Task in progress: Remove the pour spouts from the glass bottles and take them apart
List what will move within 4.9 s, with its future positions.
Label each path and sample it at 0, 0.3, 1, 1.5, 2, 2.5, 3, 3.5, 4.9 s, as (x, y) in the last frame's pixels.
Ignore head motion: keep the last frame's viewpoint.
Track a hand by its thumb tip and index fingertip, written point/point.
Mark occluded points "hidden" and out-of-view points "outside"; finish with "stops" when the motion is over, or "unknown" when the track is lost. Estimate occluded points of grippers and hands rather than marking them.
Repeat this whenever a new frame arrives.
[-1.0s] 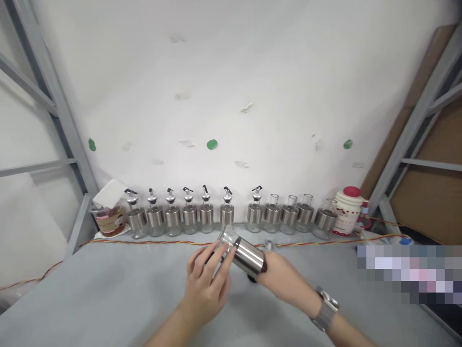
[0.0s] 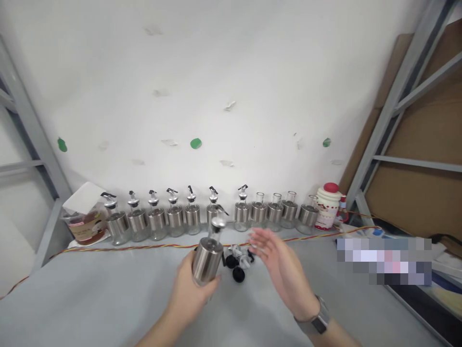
glass bottle with steel sleeve: (207, 260) (204, 259) (214, 271) (223, 273) (242, 252) (249, 252) (247, 259) (245, 263) (220, 274)
silver pour spout: (218, 223) (205, 214) (236, 237) (259, 259) (285, 250) hidden hidden hidden (259, 260)
black spout stopper: (217, 229) (205, 221) (232, 243) hidden hidden hidden hidden hidden (249, 262)
black spout lever cap: (220, 209) (204, 204) (243, 226) (273, 257) (298, 248) hidden hidden hidden (273, 259)
left hand: (216, 274)/(208, 260) (218, 273)/(210, 261) (210, 283)/(207, 266) (213, 281)/(216, 256) (214, 276)/(217, 253) (209, 289)/(200, 265) (218, 301)/(225, 280) (215, 302)/(220, 284) (212, 280)/(216, 256)
right hand: (266, 235)/(254, 230) (229, 283)/(222, 264) (249, 264)/(243, 246) (241, 253)/(240, 250) (264, 240)/(263, 241) (265, 243)/(270, 253) (263, 247)/(268, 259) (263, 247)/(266, 259) (241, 262)/(242, 257)

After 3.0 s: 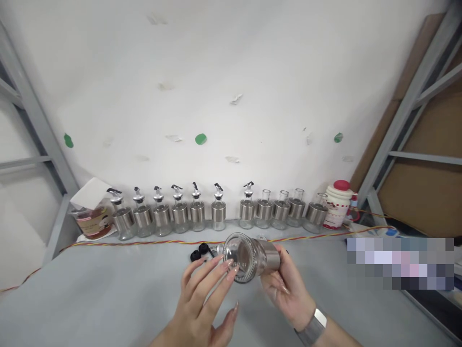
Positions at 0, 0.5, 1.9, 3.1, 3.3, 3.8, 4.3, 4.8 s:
glass bottle with steel sleeve: (254, 257) (252, 261) (227, 272) (230, 271) (229, 274) (225, 270) (226, 273) (225, 269)
silver pour spout: hidden hidden (267, 259) (266, 254) (265, 253) (258, 251) (263, 256) (259, 249)
black spout lever cap: hidden hidden (282, 259) (279, 256) (279, 256) (271, 254) (278, 255) (272, 244)
left hand: (225, 300)/(233, 279) (222, 301)/(228, 284) (218, 278)/(222, 254) (212, 280)/(221, 256) (216, 284)/(221, 257) (213, 282)/(221, 256) (216, 284)/(224, 257) (213, 277)/(220, 252)
right hand: (270, 245)/(276, 259) (270, 246)/(274, 258) (249, 261)/(249, 256) (257, 244)/(266, 266) (256, 245)/(262, 261) (255, 246)/(260, 266) (254, 249)/(258, 257) (255, 249)/(253, 248)

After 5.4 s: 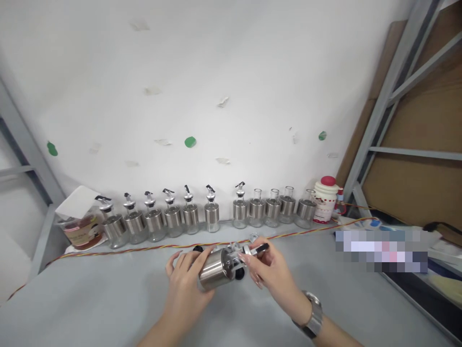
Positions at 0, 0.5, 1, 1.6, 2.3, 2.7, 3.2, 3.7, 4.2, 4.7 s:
glass bottle with steel sleeve: (215, 269) (210, 262) (218, 277) (219, 280) (229, 298) (222, 285) (227, 319) (215, 320) (223, 316) (170, 246)
silver pour spout: (248, 252) (249, 251) (253, 258) (255, 249) (256, 250) (253, 250) (257, 259) (263, 269) (259, 258) (265, 248)
black spout stopper: hidden hidden (243, 263) (246, 262) (251, 262) (252, 267) (254, 273) (256, 272) (258, 271) (264, 250)
black spout lever cap: (261, 248) (257, 249) (264, 251) (261, 244) (259, 239) (259, 241) (261, 246) (271, 259) (260, 244) hidden
left hand: (205, 279)/(214, 250) (195, 266)/(208, 242) (211, 287)/(216, 253) (216, 292)/(218, 263) (237, 334)/(230, 291) (218, 298)/(220, 274) outside/(225, 325) outside/(222, 332) outside/(235, 321) (191, 246)/(175, 238)
right hand: (244, 253)/(254, 254) (240, 248)/(245, 255) (243, 268)/(238, 253) (245, 250)/(254, 256) (250, 250)/(254, 256) (244, 249)/(244, 251) (249, 261)/(249, 266) (248, 274)/(247, 267) (252, 248)/(246, 265) (262, 235)/(255, 249)

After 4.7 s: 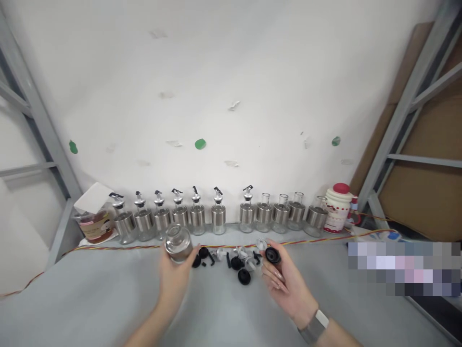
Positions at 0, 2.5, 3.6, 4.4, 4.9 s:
silver pour spout: (273, 254) (253, 264) (243, 260) (220, 273) (219, 277)
black spout stopper: (272, 255) (254, 267) (238, 262) (217, 280) (217, 290)
right hand: (270, 240)/(263, 254) (252, 251)/(245, 265) (244, 256)/(238, 251) (246, 260)/(234, 257) (244, 260)/(231, 266)

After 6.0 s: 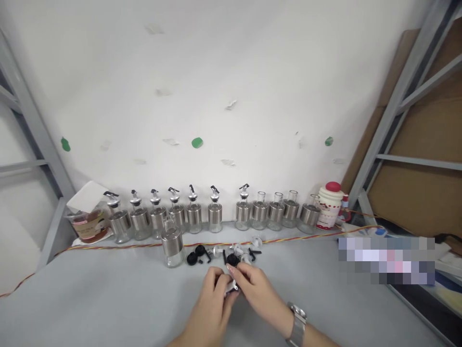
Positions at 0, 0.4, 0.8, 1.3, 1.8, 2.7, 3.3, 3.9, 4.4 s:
silver pour spout: (230, 285) (232, 283) (235, 285) (230, 280) (222, 280) (228, 297) (231, 289) (239, 272) (234, 277)
black spout stopper: hidden hidden hidden hidden hidden (227, 310) (225, 300) (231, 273) (225, 278)
black spout lever cap: (235, 287) (238, 287) (240, 287) (256, 251) hidden hidden (261, 257) stops
left hand: (233, 291)/(237, 281) (230, 291)/(239, 282) (229, 291)/(236, 288) (229, 283)/(231, 290) (227, 284)/(229, 274) (236, 297)/(234, 297) (231, 294)/(227, 265) (231, 282)/(232, 272) (226, 279)/(228, 288)
right hand: (230, 266)/(238, 285) (230, 268)/(242, 286) (230, 270)/(241, 286) (254, 236)/(259, 247) (244, 251)/(240, 256) (255, 242)/(250, 255) (236, 261)/(242, 282) (237, 255)/(252, 276) (234, 259)/(245, 286)

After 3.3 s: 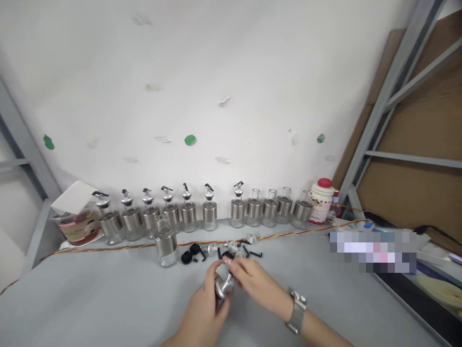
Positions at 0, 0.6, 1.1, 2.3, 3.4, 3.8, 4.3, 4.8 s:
silver pour spout: (226, 286) (234, 270) (229, 275) (224, 273) (224, 270) (244, 246) (231, 245) (225, 245)
black spout stopper: (219, 298) (225, 271) (219, 276) (218, 274) (209, 269) (207, 271) (209, 272) hidden
left hand: (225, 291)/(221, 263) (225, 280)/(226, 270) (220, 278)/(222, 286) (218, 266)/(220, 280) (207, 252)/(205, 279) (211, 266)/(204, 277) (213, 268)/(209, 279) (215, 276)/(215, 286)
right hand: (230, 259)/(237, 279) (231, 253)/(246, 273) (228, 257)/(239, 283) (224, 265)/(226, 280) (225, 274)/(231, 281) (246, 244)/(248, 249) (247, 241)/(246, 245) (219, 212)/(220, 205)

